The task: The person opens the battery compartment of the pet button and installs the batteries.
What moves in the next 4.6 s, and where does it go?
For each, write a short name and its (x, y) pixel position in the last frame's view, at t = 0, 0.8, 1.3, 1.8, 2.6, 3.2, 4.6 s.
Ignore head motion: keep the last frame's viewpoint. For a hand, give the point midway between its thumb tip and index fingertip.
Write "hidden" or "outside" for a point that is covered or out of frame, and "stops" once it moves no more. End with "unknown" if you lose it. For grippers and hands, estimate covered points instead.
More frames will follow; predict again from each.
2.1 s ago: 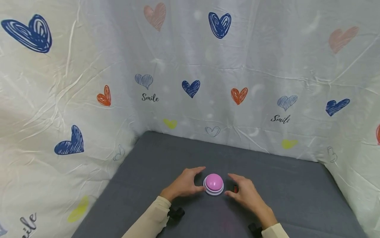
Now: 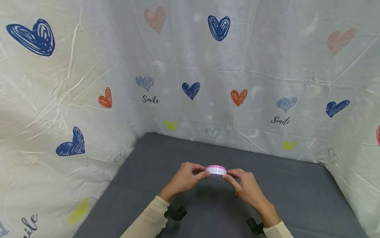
pink and white pet button: (216, 171) (214, 180) (213, 185) (213, 189) stops
left hand: (198, 171) (196, 173) (195, 178) (196, 180) stops
right hand: (211, 174) (211, 177) (211, 184) (211, 187) (211, 186) (204, 178) (200, 181)

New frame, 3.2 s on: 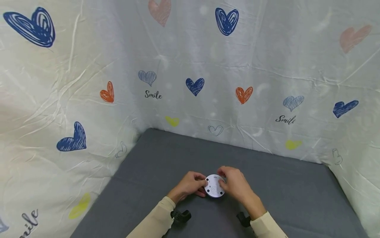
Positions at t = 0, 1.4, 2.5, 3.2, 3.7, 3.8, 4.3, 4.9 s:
white battery cover: (216, 180) hidden hidden (215, 181) (216, 178) (217, 176) (238, 172) (261, 186)
right hand: (206, 176) (202, 179) (201, 179) (201, 176) (204, 173) (206, 171) (225, 167) (246, 181)

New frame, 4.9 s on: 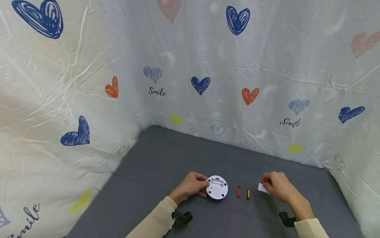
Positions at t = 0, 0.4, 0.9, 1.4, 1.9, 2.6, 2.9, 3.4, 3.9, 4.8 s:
white battery cover: (264, 188) (266, 197) (265, 202) stops
orange and black battery: (248, 194) (248, 194) (248, 194) (248, 194) (248, 194) (248, 194) (248, 193) (249, 189) (249, 183) (235, 175)
right hand: (248, 182) (250, 190) (249, 195) (248, 193) (245, 188) (237, 190) (237, 192) (237, 192) (237, 185) (222, 175)

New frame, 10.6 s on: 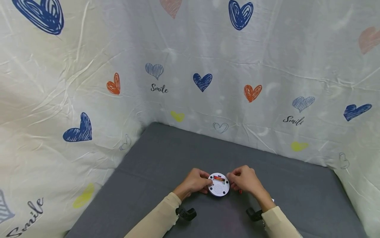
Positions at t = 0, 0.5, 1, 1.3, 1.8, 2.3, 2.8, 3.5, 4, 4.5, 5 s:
orange and black battery: (240, 191) (240, 191) (240, 191) (240, 191) (238, 184) (236, 176) (229, 170) (220, 171) (217, 173) (215, 177) (215, 179)
right hand: (216, 176) (225, 173) (229, 181) (228, 184) (229, 184) (224, 177) (215, 170) (207, 171) (205, 174) (203, 176) (203, 178)

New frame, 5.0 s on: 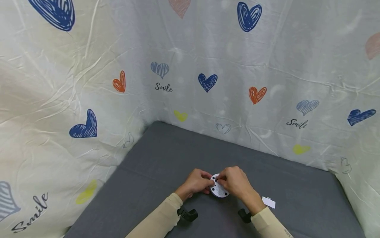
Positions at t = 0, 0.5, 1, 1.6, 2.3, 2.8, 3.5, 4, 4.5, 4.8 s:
right hand: (206, 178) (206, 178) (210, 178) (215, 178) (211, 179) (210, 179) (211, 178) (211, 179) (216, 177) (224, 176)

